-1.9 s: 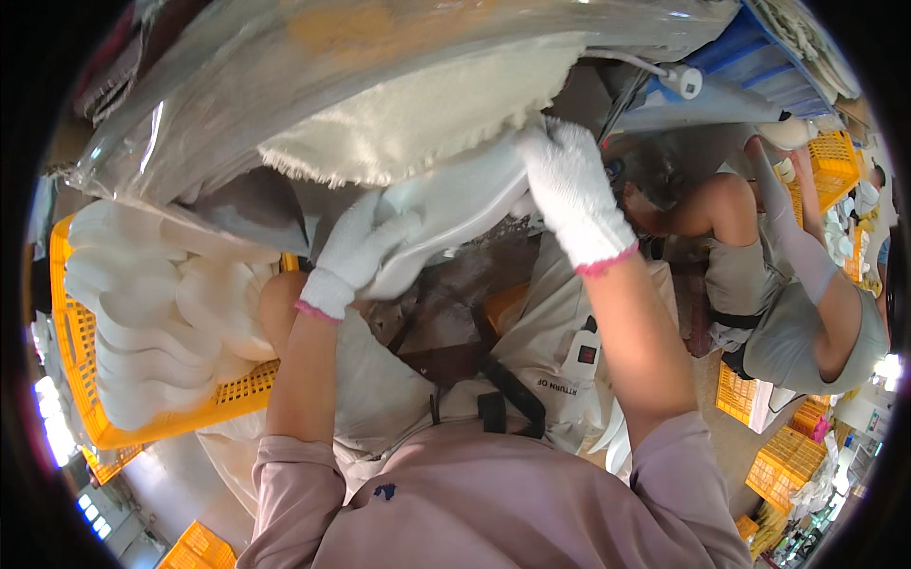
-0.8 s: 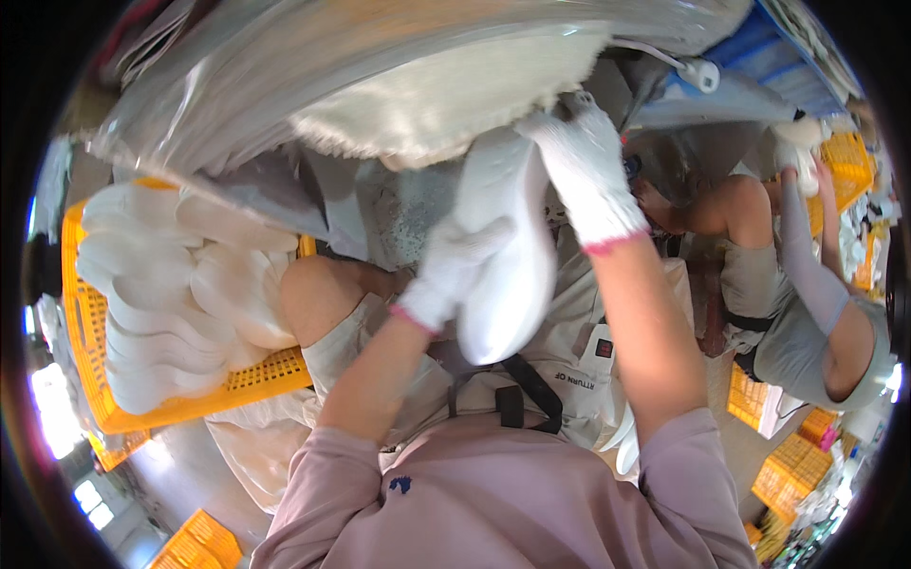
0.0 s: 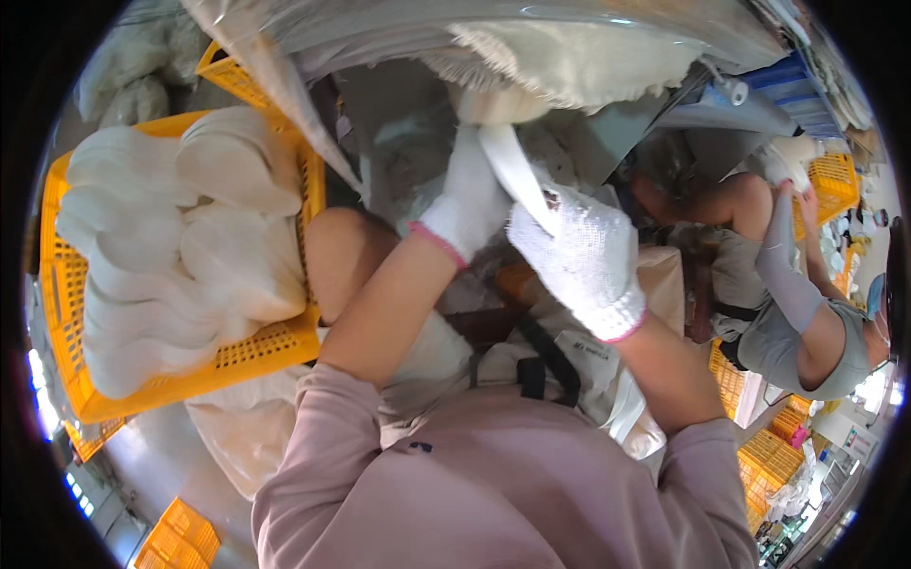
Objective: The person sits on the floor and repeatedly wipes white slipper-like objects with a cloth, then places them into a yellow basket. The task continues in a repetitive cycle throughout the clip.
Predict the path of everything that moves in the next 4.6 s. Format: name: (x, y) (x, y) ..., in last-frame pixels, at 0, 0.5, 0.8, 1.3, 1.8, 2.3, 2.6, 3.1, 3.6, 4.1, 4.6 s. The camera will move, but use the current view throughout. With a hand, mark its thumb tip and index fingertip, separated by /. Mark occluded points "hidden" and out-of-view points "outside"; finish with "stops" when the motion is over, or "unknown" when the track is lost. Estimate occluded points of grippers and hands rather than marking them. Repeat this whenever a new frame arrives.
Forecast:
white foam shoe sole: (518, 178) (540, 194) (518, 231) (510, 174) (516, 165) (516, 219) (505, 170) (553, 225) (626, 263) hidden hidden
white foam shoe sole: hidden hidden hidden hidden hidden hidden hidden hidden hidden (272, 226) (273, 323)
two overlapping white soles: (239, 159) (239, 159) (239, 159) (239, 159) (239, 159) (239, 159) (239, 159) (239, 159) (239, 159) (288, 196) (274, 232)
left hand: (479, 115)/(514, 120) (524, 142)/(524, 129) (473, 96)/(520, 120) (449, 105)/(494, 92) (470, 128)/(494, 122) (505, 123)/(519, 122) (522, 135)/(524, 104) (455, 165)/(531, 153) (419, 215)/(398, 203) (252, 265)/(253, 251) (283, 349)/(274, 321)
right hand: (522, 199)/(527, 180) (494, 166)/(506, 150) (486, 206)/(488, 158) (500, 234)/(512, 185) (466, 180)/(490, 150) (484, 228)/(480, 162) (520, 243)/(527, 211) (582, 344)/(579, 305) (647, 307)/(648, 276) (544, 329)/(536, 301) (247, 268)/(264, 238)

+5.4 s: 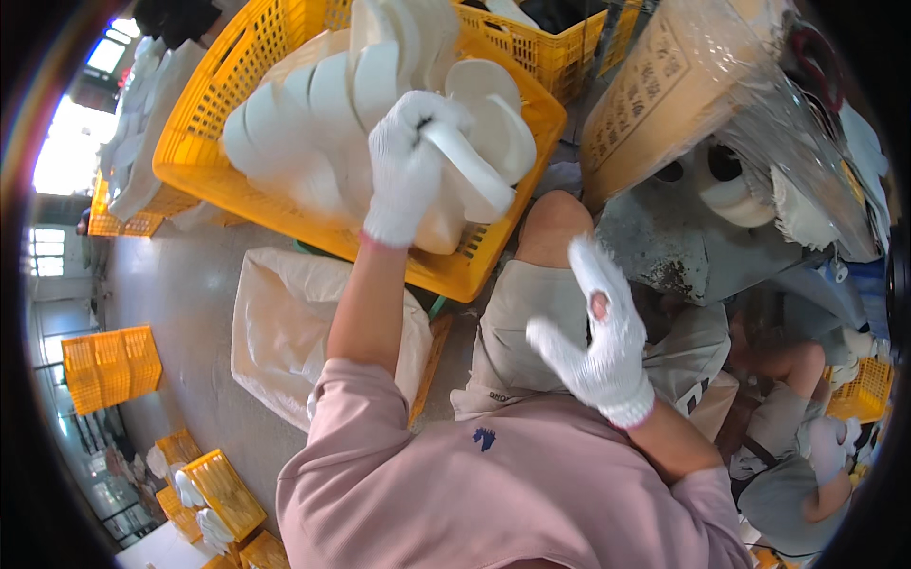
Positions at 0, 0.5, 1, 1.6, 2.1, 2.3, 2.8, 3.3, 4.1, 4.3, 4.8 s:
white foam shoe sole: (464, 168) (723, 349) (746, 266) (724, 260) (729, 236) (689, 235) (738, 272) (693, 258) (686, 289) (695, 255) (696, 257)
left hand: (481, 138)/(483, 118) (685, 290)/(674, 259) (723, 211)/(731, 217) (716, 252)/(711, 242) (706, 206)/(702, 207) (658, 208)/(647, 198) (727, 245)/(723, 247) (679, 194)/(697, 211) (672, 207)/(699, 230) (662, 181)/(695, 197) (671, 198)/(686, 207)
right hand: (546, 325)/(579, 256) (746, 414)/(748, 400) (755, 290)/(765, 280) (729, 287)/(741, 273) (762, 252)/(770, 251) (756, 238)/(746, 246) (740, 323)/(742, 290) (699, 279)/(707, 280) (669, 337)/(689, 313) (688, 283)/(709, 260) (681, 228)/(696, 228)

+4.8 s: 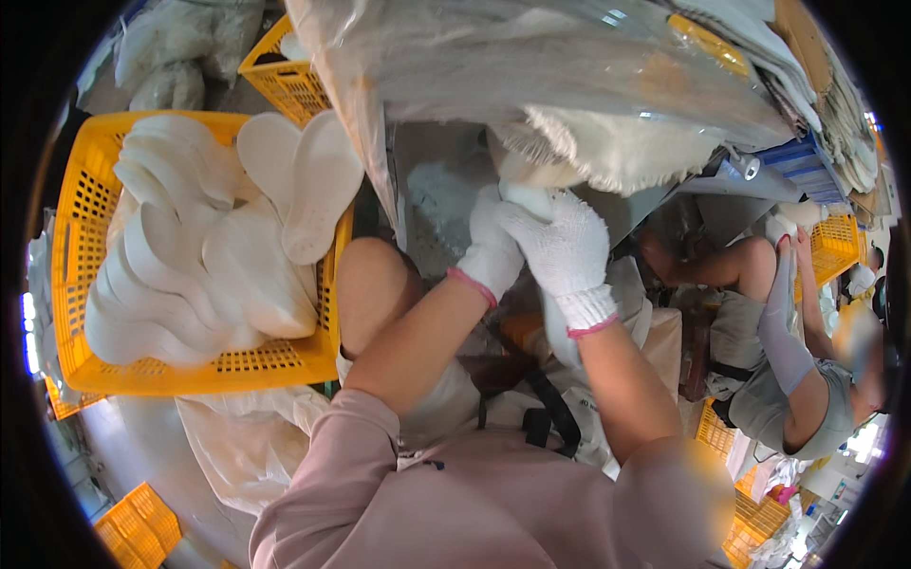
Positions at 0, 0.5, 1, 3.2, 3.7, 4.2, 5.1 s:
stacked pair of white soles: hidden hidden hidden (457, 385) (530, 324) (534, 298) (547, 316)
left hand: (495, 178)/(518, 177) (479, 157)/(517, 146) (499, 177)/(571, 190) (452, 377)/(482, 326) (477, 243)/(505, 225) (476, 178)/(497, 170) (480, 233)/(517, 223)
right hand: (497, 222)/(522, 207) (536, 299)/(544, 283) (542, 330)/(541, 275) (510, 480)/(451, 367) (539, 372)/(576, 293) (541, 271)/(547, 239) (554, 361)/(573, 324)

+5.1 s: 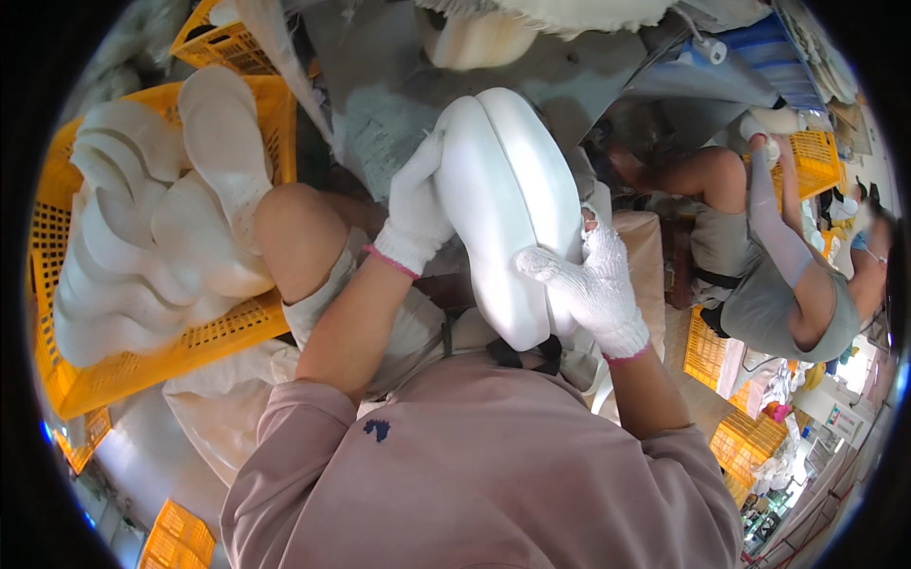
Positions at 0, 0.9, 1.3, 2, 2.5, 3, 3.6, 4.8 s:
stacked pair of white soles: (510, 213) (517, 208) (558, 241) (518, 233) (479, 210) (517, 218) (570, 154) (509, 244)
left hand: (424, 136)/(465, 122) (452, 124)/(496, 122) (458, 182)/(517, 169) (549, 218)/(509, 150) (511, 147)/(475, 117) (560, 209)/(520, 135) (592, 85)/(575, 72) (537, 285)/(494, 170)
right hand: (523, 259)/(540, 219) (515, 266)/(530, 216) (601, 191)/(561, 178) (544, 155)/(515, 137) (494, 127)/(459, 121) (556, 159)/(521, 141) (585, 69)/(547, 64) (550, 227)/(534, 157)

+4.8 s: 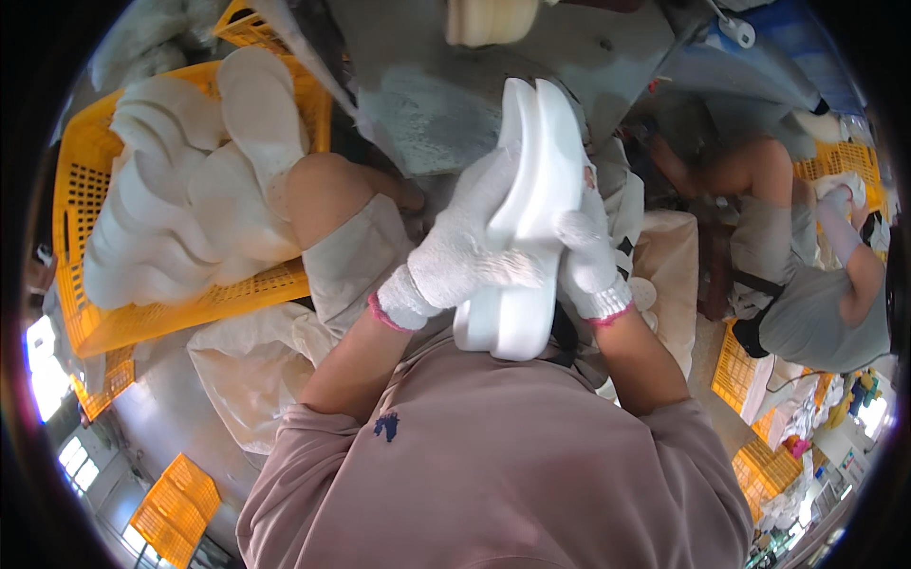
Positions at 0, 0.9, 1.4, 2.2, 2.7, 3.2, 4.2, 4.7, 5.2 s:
stacked pair of white soles: (524, 220) (143, 272) (48, 266) hidden hidden hidden hidden hidden hidden
white perforated shoe sole: hidden hidden hidden hidden hidden hidden hidden (166, 255) (175, 228)
white foam shoe sole: hidden hidden hidden hidden hidden hidden (243, 253) (241, 232) (225, 248)
left hand: (545, 262)/(515, 147) (76, 267)/(88, 226) unknown
right hand: (563, 203)/(559, 138) (83, 234)/(101, 194) unknown

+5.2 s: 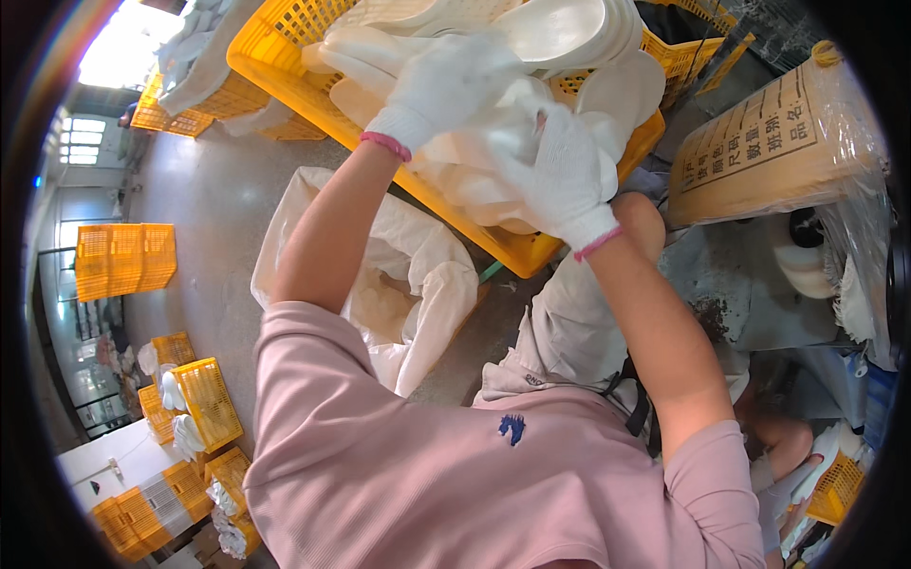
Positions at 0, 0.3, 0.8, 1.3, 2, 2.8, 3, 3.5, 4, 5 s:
white perforated shoe sole: (477, 92) (431, 59) (720, 364) (789, 332) (792, 357) (777, 343) (749, 329) (751, 294) (735, 337) (751, 298)
white foam shoe sole: (498, 159) (488, 126) (551, 181) stops
left hand: (478, 76)/(475, 54) (407, 51)/(387, 33) (692, 309)/(692, 296) (781, 269)/(784, 279) (795, 316)/(787, 307) (779, 317)/(776, 319) (762, 267)/(773, 299) (744, 239)/(756, 267) (763, 248)/(772, 266) (745, 221)/(767, 254)
right hand: (505, 160)/(519, 120) (553, 132)/(555, 106) (732, 426)/(732, 408) (783, 368)/(793, 362) (787, 370)/(805, 365) (747, 381)/(770, 345) (724, 374)/(746, 348) (750, 304)/(756, 309) (745, 317)/(752, 291) (743, 315)/(767, 308)

